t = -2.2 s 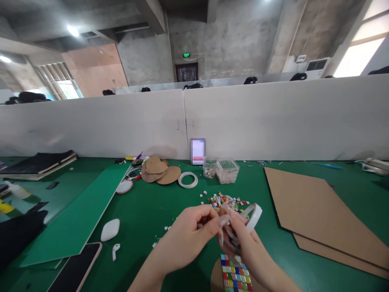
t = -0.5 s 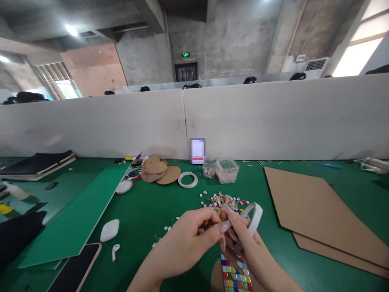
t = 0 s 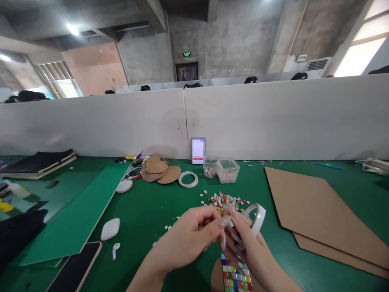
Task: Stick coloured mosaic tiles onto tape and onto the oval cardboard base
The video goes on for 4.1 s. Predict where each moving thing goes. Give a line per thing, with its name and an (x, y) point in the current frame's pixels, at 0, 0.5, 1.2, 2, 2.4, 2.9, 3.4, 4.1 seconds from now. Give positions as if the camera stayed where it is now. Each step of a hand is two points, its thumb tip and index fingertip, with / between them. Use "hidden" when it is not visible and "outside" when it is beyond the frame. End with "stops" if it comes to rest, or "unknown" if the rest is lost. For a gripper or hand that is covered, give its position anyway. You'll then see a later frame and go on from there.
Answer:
left hand: (227, 222)/(220, 236) (227, 223)/(221, 238) (223, 207)/(220, 233) (225, 220)/(223, 232) (229, 231)/(222, 234) (221, 222)/(223, 234) (220, 225)/(220, 235) (218, 220)/(217, 233)
right hand: (228, 208)/(230, 236) (229, 208)/(229, 234) (229, 202)/(229, 229) (228, 207)/(227, 230) (227, 207)/(221, 223) (223, 211)/(221, 226) (223, 216)/(222, 232) (218, 212)/(219, 231)

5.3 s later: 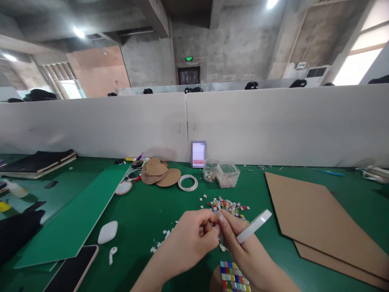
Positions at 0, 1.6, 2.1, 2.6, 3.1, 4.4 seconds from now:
white tape roll: (254, 226) (257, 222) (249, 224) (247, 244) (245, 262) (252, 251)
dark blue mosaic tile: hidden (222, 211) (214, 220) (213, 244) (213, 267) hidden
left hand: (217, 227)/(214, 237) (200, 208)/(202, 216) (171, 228)/(171, 235) (171, 230)/(169, 240) (172, 223)/(173, 231) (216, 266)/(213, 281)
right hand: (218, 219)/(219, 237) (225, 210)/(227, 239) (214, 215)/(214, 235) unknown

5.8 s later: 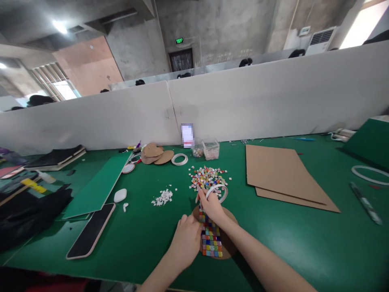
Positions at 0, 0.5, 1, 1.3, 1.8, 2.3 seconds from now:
left hand: (197, 225)/(201, 234) (194, 227)/(200, 233) (194, 229)/(199, 234) (194, 229)/(199, 233) (191, 226)/(196, 233) (191, 220)/(193, 225)

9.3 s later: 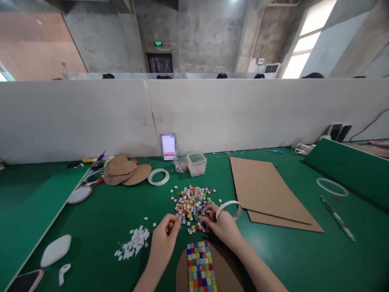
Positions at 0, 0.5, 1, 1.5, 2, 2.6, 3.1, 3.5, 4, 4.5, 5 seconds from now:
white tape roll: (229, 211) (232, 211) (230, 211) (226, 213) (227, 210) (226, 211) (231, 212) (211, 230) (208, 230) (217, 223) (229, 210)
left hand: (182, 219)/(179, 229) (183, 221)/(180, 232) (183, 222)/(179, 233) (183, 223)/(178, 235) (186, 225)/(181, 236) (197, 252)/(186, 243) outside/(186, 280) outside/(183, 283) outside/(184, 284) outside/(182, 285) (200, 283)/(181, 285)
right hand: (205, 218)/(205, 214) (211, 208)/(211, 212) (208, 212)/(207, 211) (204, 218)/(203, 214) (206, 215)/(206, 217) (204, 218)/(206, 218) (209, 212)/(207, 214) (190, 235)/(187, 245) (188, 235)/(187, 246) (199, 222)/(194, 230) (210, 208)/(205, 206)

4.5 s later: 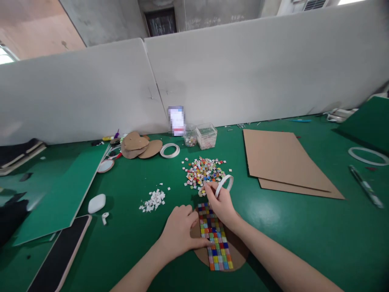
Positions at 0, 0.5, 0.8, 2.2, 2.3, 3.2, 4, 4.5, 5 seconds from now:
white tape roll: (224, 187) (237, 176) (228, 181) (240, 172) (239, 171) (230, 176) (216, 183) (213, 184) (216, 182)
left hand: (213, 243)/(193, 230) (208, 229)/(192, 230) (198, 209)/(192, 223) (204, 192)/(204, 190) (204, 194)/(205, 191) (199, 183)/(200, 191) (207, 188)/(204, 202) (207, 189)/(205, 204) (206, 187)/(204, 200)
right hand: (206, 186)/(202, 192) (217, 175)/(213, 173) (209, 189)/(214, 198) (240, 163)/(234, 168) (240, 164)/(233, 168) (229, 168)/(222, 169) (208, 187)/(205, 184) (208, 187)/(201, 185) (209, 185)/(208, 179)

